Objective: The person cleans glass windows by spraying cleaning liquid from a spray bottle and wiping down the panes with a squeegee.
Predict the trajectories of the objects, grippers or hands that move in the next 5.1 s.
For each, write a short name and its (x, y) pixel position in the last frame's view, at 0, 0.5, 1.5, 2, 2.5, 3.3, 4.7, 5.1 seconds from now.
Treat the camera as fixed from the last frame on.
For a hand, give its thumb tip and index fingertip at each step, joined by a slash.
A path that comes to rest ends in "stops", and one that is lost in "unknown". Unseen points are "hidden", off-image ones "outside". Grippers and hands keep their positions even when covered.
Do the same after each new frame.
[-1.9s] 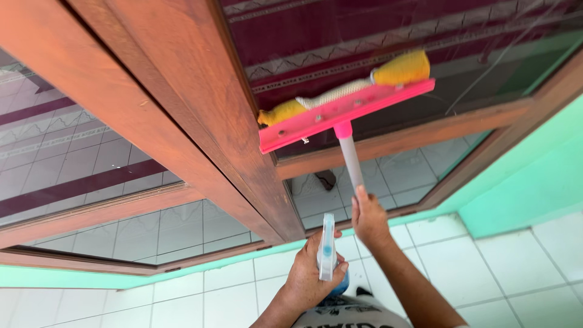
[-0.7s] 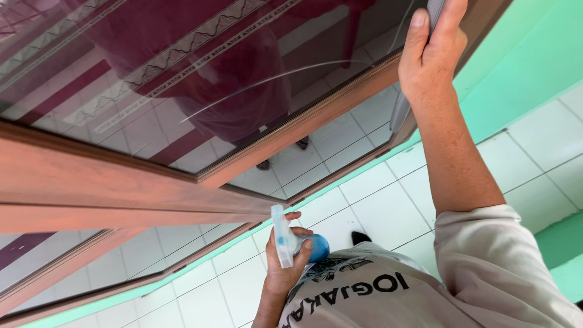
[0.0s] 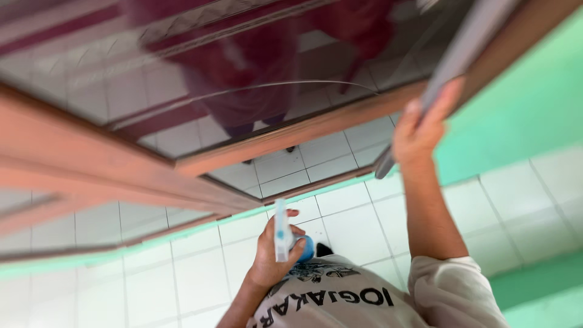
pink squeegee with gray handle and yellow sponge: (465, 50) (428, 129) (454, 21) (446, 34) (436, 134) (293, 99) (227, 143) (251, 157)
spray bottle of blue cleaner: (290, 240) (299, 244) (284, 267) (278, 272) (309, 261) (220, 314) (140, 296) (152, 298)
left hand: (302, 240)/(289, 211) (315, 251)/(297, 221) (300, 264)/(280, 241) (293, 266)/(270, 249) (325, 265)/(300, 241) (237, 312)/(216, 287) (156, 292)/(140, 271) (168, 298)/(154, 274)
right hand: (413, 108)/(452, 91) (378, 168)/(407, 152) (415, 79)/(450, 55) (398, 101)/(432, 79) (457, 98)/(492, 77) (280, 153)/(299, 138) (219, 169)/(228, 157) (242, 199)/(252, 184)

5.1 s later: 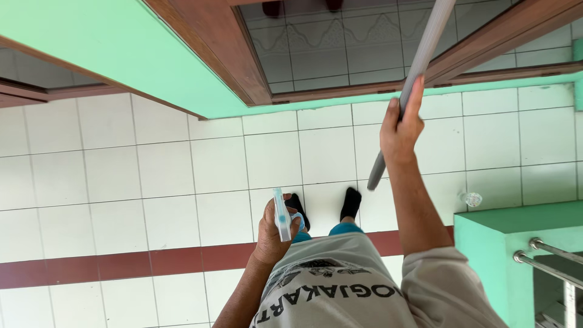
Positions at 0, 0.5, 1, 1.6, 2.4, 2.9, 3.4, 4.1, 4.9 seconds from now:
pink squeegee with gray handle and yellow sponge: (433, 32) (397, 56) (423, 124) (420, 127) (415, 141) (397, 62) (397, 54) (392, 50) (362, 65)
spray bottle of blue cleaner: (285, 218) (317, 187) (365, 84) (366, 93) (366, 123) (351, 196) (343, 204) (350, 205) (348, 203)
left hand: (299, 217)/(284, 192) (329, 188)/(312, 163) (376, 90)/(358, 72) (378, 97)/(363, 80) (375, 125)/(368, 107) (360, 199)/(354, 183) (354, 210)/(344, 193) (361, 213)/(350, 195) (359, 208)/(350, 191)
right hand: (397, 100)/(426, 77) (370, 110)/(385, 96) (406, 164)/(418, 151) (404, 165)/(416, 152) (393, 171)/(407, 159) (372, 102)/(386, 90) (372, 86)/(387, 73) (371, 72)/(391, 64) (344, 102)/(359, 89)

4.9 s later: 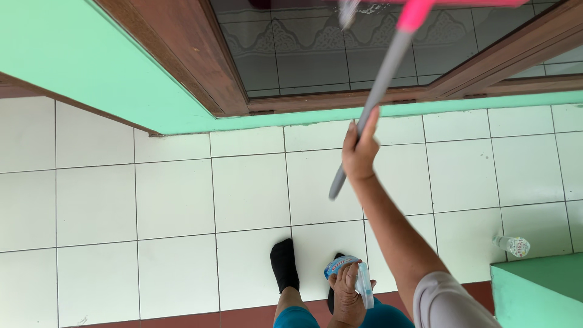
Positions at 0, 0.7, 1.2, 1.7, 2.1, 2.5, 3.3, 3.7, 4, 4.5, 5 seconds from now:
pink squeegee with gray handle and yellow sponge: (394, 56) (324, 70) (318, 29) (394, 52) (408, 48) (467, 36) (495, 40) (413, 92) (453, 197) (470, 273) outside
spray bottle of blue cleaner: (355, 277) (355, 277) (355, 276) (354, 276) (356, 275) (361, 273) (362, 275) (359, 284) (359, 283) (497, 94) (414, 216)
left hand: (372, 284)/(358, 260) (373, 285)/(360, 262) (373, 284)/(362, 260) (371, 283)/(360, 259) (373, 284)/(361, 258) (378, 282)/(366, 255) (377, 284)/(367, 258) (372, 293)/(363, 268) (369, 284)/(353, 259) (513, 111)/(506, 71) (429, 228)/(424, 199)
right hand: (355, 123)/(384, 102) (312, 131)/(328, 112) (305, 70)/(325, 46) (368, 113)/(388, 96) (374, 105)/(401, 87) (417, 93)/(454, 76) (471, 50)/(516, 38) (409, 145)/(427, 127) (443, 250)/(458, 233) outside/(469, 315) (534, 100)/outside

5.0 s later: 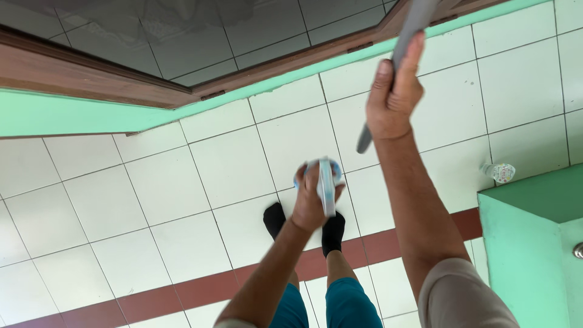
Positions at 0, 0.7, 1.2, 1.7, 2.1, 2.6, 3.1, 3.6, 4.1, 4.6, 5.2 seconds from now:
pink squeegee with gray handle and yellow sponge: (417, 18) (386, 30) (382, 50) (358, 34) (285, 51) (330, 48) (372, 79) (223, 125) (175, 174) (133, 97) (264, 24)
spray bottle of blue cleaner: (323, 180) (284, 273) (294, 279) (266, 294) (239, 296) (242, 306) (255, 304) (259, 310) outside (264, 318) (265, 300)
left hand: (340, 188)/(327, 166) (303, 283)/(288, 264) (310, 289)/(293, 266) (280, 294)/(259, 280) (258, 296)/(228, 286) (259, 303)/(227, 294) (271, 302)/(241, 293) (278, 305)/(246, 298) outside (288, 310)/(234, 302) (288, 292)/(240, 287)
right hand: (388, 71)/(421, 47) (359, 62)/(392, 45) (343, 98)/(370, 82) (307, 101)/(339, 77) (254, 130)/(290, 98) (285, 123)/(328, 85) (313, 169)/(354, 124) (287, 219)/(289, 154) (305, 189)/(247, 180) (275, 96)/(199, 88) (406, 57)/(344, 26)

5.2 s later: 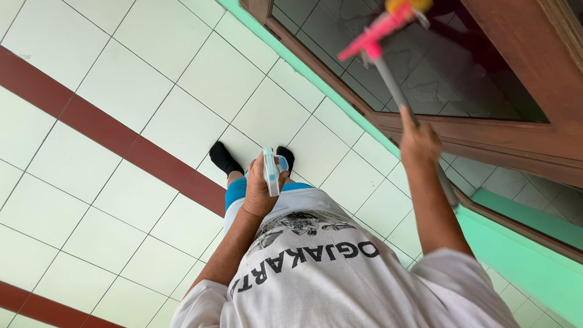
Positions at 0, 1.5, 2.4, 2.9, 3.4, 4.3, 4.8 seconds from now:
pink squeegee with gray handle and yellow sponge: (386, 76) (412, 116) (367, 61) (340, 59) (392, 107) (408, 91) (358, 48)
spray bottle of blue cleaner: (272, 169) (274, 165) (268, 172) (271, 175) (269, 172) (267, 174) (264, 182)
left hand: (287, 175)/(271, 150) (289, 173)/(274, 146) (283, 176)/(263, 153) (286, 178)/(267, 155) (283, 175)/(267, 153) (282, 178)/(265, 155) (278, 185)/(260, 164)
right hand: (408, 133)/(406, 107) (421, 161)/(422, 144) (390, 115)/(385, 88) (368, 103)/(360, 80) (406, 151)/(404, 129) (422, 133)/(423, 117) (382, 93)/(380, 73)

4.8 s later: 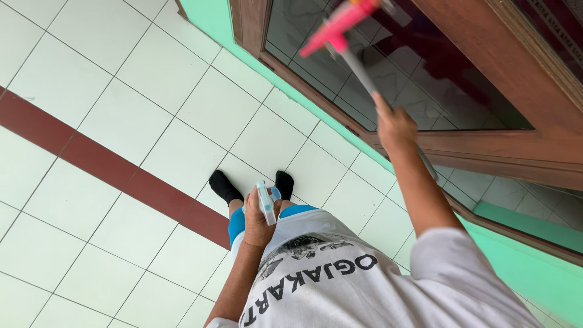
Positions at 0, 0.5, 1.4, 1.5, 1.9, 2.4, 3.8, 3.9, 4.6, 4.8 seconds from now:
pink squeegee with gray handle and yellow sponge: (357, 68) (386, 113) (398, 56) (426, 90) (399, 55) (398, 81) (401, 140) (375, 125) (385, 138) (353, 109)
spray bottle of blue cleaner: (267, 200) (269, 193) (255, 204) (255, 206) (257, 208) (258, 208) (312, 121) (309, 137) (278, 214) (273, 214)
left hand: (281, 202)/(263, 182) (282, 198)/(265, 176) (271, 208)/(254, 187) (271, 210)/(255, 188) (272, 212)/(255, 191) (273, 210)/(253, 191) (323, 129)/(319, 104) (320, 148)/(318, 122) (296, 217)/(282, 198) (292, 216)/(275, 197)
right hand: (380, 111)/(378, 93) (404, 153)/(402, 135) (412, 98)/(413, 80) (436, 132)/(439, 113) (412, 102)/(413, 81) (417, 119)/(414, 102) (425, 178)/(419, 158) (409, 168)/(397, 144) (419, 172)/(402, 148) (390, 139)/(374, 120)

